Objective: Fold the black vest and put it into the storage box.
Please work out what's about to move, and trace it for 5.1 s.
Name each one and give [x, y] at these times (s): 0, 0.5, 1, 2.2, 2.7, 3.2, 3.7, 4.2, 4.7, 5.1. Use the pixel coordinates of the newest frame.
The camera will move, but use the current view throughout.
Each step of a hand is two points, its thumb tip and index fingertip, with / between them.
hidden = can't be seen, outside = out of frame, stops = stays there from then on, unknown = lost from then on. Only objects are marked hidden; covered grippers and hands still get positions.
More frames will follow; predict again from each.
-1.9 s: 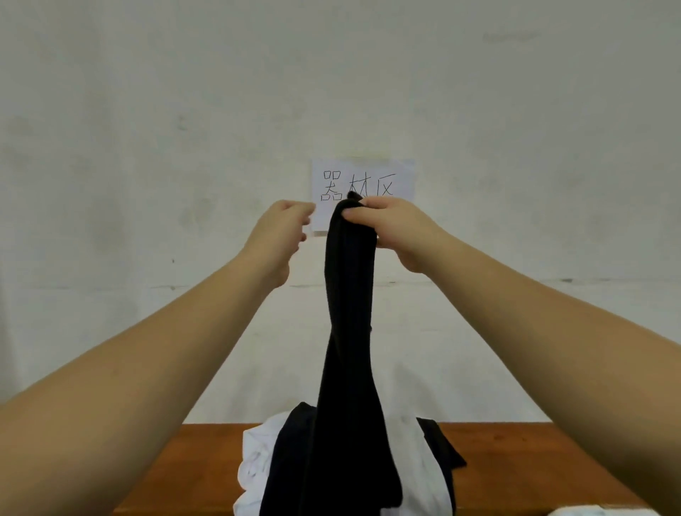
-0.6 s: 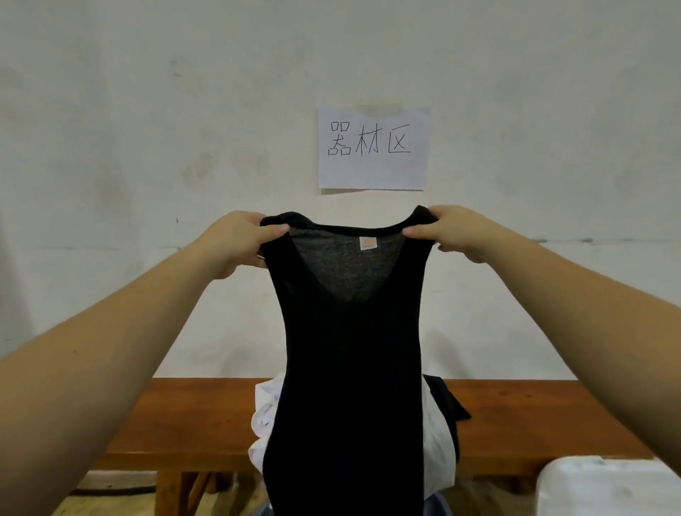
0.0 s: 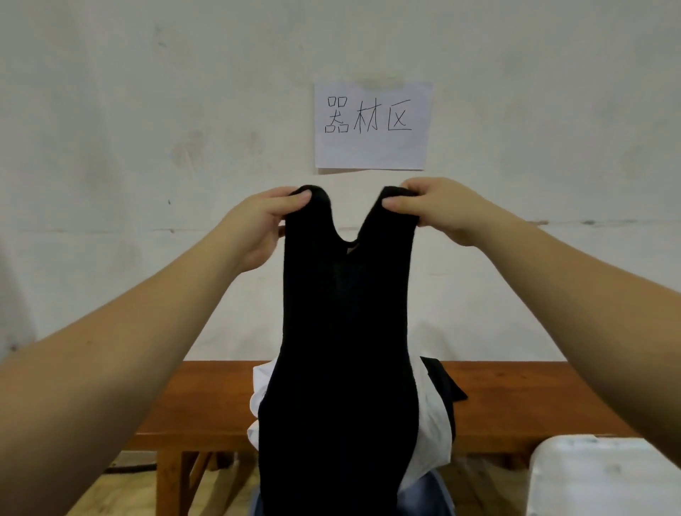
black vest: [343, 362] [337, 402] [317, 411] [356, 441] [348, 417] [327, 450] [347, 420] [335, 418] [339, 386] [331, 367]
left hand: [310, 199]/[319, 199] [333, 237]/[340, 239] [297, 240]/[307, 240] [338, 351]/[341, 363] [305, 397]/[311, 386] [240, 337]/[250, 340] [209, 341]/[200, 342] [205, 360]/[214, 345] [202, 321]/[208, 323] [181, 294]/[202, 290]
right hand: [381, 204]/[394, 211] [360, 280]/[349, 275] [355, 424]/[349, 415] [362, 325]/[349, 321] [387, 321]/[374, 317] [447, 333]/[440, 341] [468, 342]/[457, 342] [471, 347]/[462, 343] [474, 316]/[464, 317] [495, 269]/[485, 272]

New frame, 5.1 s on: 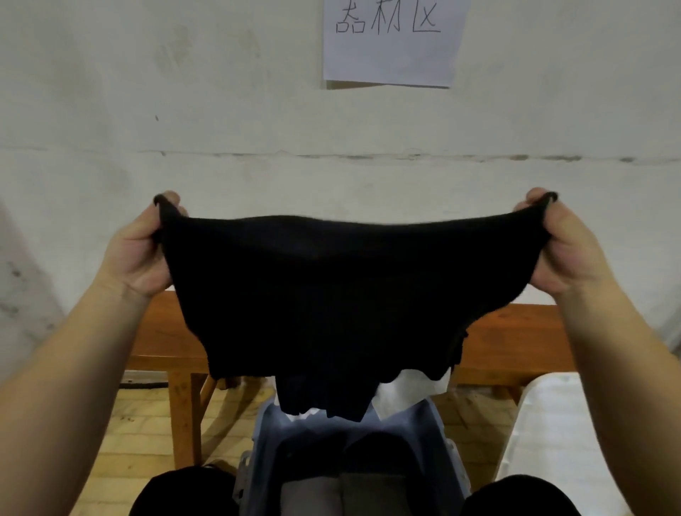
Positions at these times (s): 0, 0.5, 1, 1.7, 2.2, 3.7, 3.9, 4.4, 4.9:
black vest: [340, 298] [364, 341] [361, 341] [364, 324] [351, 326] [334, 324] [331, 347] [330, 346] [331, 334]
left hand: [174, 216]/[197, 211] [369, 211]/[367, 208] [376, 219]/[367, 197] [298, 300]/[301, 302] [301, 251]/[304, 252] [284, 308]/[295, 307] [280, 355]/[293, 351] [291, 348]/[287, 355] [286, 349]/[288, 353]
right hand: [542, 192]/[527, 196] [367, 217]/[369, 206] [363, 228]/[369, 222] [409, 213]/[418, 198] [437, 277]/[443, 283] [378, 309]/[381, 310] [375, 345]/[379, 336] [366, 354]/[367, 355] [363, 322]/[363, 324]

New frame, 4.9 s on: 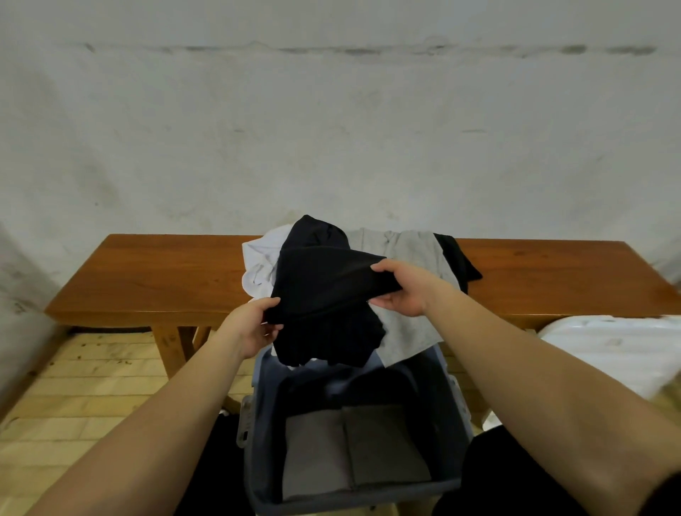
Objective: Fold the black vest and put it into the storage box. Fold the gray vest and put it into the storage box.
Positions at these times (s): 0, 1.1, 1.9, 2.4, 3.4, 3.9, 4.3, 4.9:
black vest: [330, 281] [378, 307] [345, 458] [315, 449] [325, 459] stops
gray vest: [410, 261] [410, 261] [410, 261] [410, 261] [410, 261] [410, 261] [410, 261] [425, 275]
left hand: [280, 303]/[282, 306] [340, 348]/[344, 353] [300, 445]/[300, 447] [280, 452]/[276, 453] [305, 449]/[306, 461] [374, 362]/[375, 365] [417, 331]/[402, 302] [438, 344]/[406, 308]
right hand: [370, 271]/[370, 273] [417, 267]/[416, 266] [382, 444]/[387, 447] [351, 447]/[350, 448] [367, 444]/[371, 454] [394, 367]/[398, 369] [446, 337]/[426, 311] [437, 306]/[428, 297]

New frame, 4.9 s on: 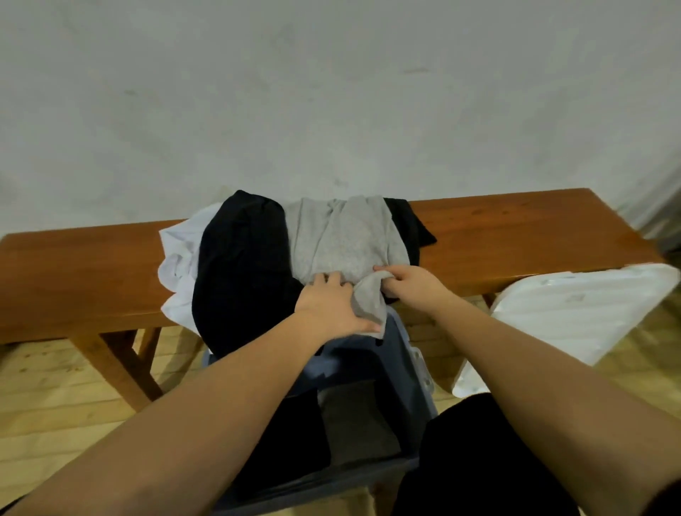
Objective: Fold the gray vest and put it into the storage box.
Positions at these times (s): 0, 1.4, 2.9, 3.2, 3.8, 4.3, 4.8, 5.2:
gray vest: [346, 250] [350, 189] [204, 144] [166, 148] [180, 124] [202, 275] [336, 248] [310, 241]
left hand: [382, 323]/[349, 285] [349, 49]/[347, 65] outside outside outside [40, 56]/[53, 39] [209, 168]/[232, 170] [189, 17]/[219, 18]
right hand: [382, 279]/[373, 269] [367, 99]/[368, 101] outside outside [317, 240]/[292, 263] [348, 130]/[332, 128] outside outside

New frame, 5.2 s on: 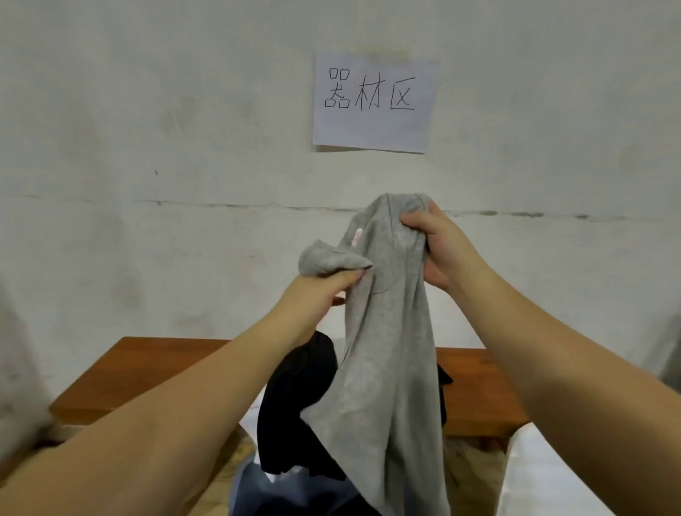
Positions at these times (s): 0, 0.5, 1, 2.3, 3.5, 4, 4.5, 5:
gray vest: [383, 356] [369, 382] [357, 382] [342, 404] [307, 405] [298, 424] [309, 443] [330, 410]
left hand: [362, 271]/[363, 266] [295, 263]/[339, 281] [293, 290]/[298, 282] [297, 264]/[303, 261] [301, 286]/[313, 288] [277, 288]/[287, 292] [252, 294]/[265, 297] [314, 271]/[319, 271]
right hand: [397, 221]/[391, 204] [388, 266]/[375, 254] [413, 281]/[397, 267] [395, 248]/[402, 257] [308, 414]/[302, 403] [333, 487]/[339, 467] [381, 410]/[377, 392] [329, 386]/[319, 367]

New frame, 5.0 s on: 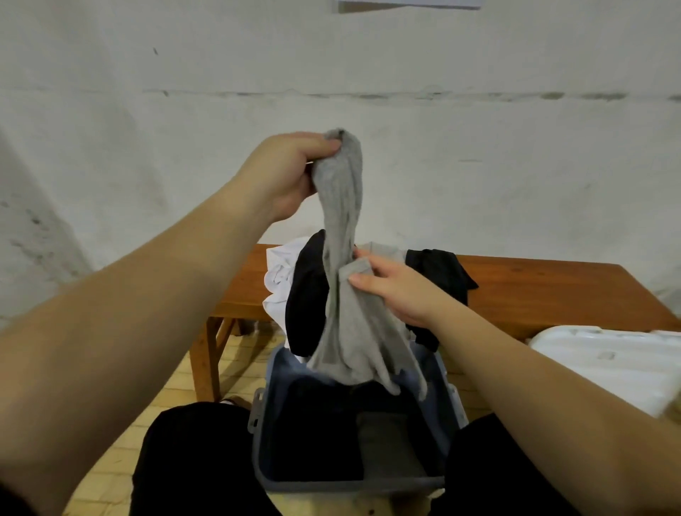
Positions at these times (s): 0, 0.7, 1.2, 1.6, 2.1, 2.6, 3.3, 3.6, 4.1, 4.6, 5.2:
gray vest: [351, 298] [356, 323] [366, 310] [348, 335] [345, 323] [347, 319] [346, 311] [347, 302] [354, 297] [366, 306] [375, 261]
left hand: [334, 150]/[340, 149] [334, 312]/[331, 313] [333, 303]/[328, 287] [319, 289]/[332, 282] [248, 239]/[256, 242] [230, 242]/[229, 248] [226, 245]/[225, 236] [229, 236]/[223, 245] [230, 215]/[239, 222] [324, 124]/[328, 143] [391, 140]/[367, 121]
right hand: [351, 276]/[341, 259] [388, 225]/[375, 217] [411, 216]/[396, 211] [416, 232]/[403, 231] [473, 252]/[462, 256] [463, 263]/[463, 273] [474, 257]/[467, 257] [483, 246]/[480, 255] [484, 216]/[472, 219] [405, 149]/[407, 149] [367, 151]/[374, 158]

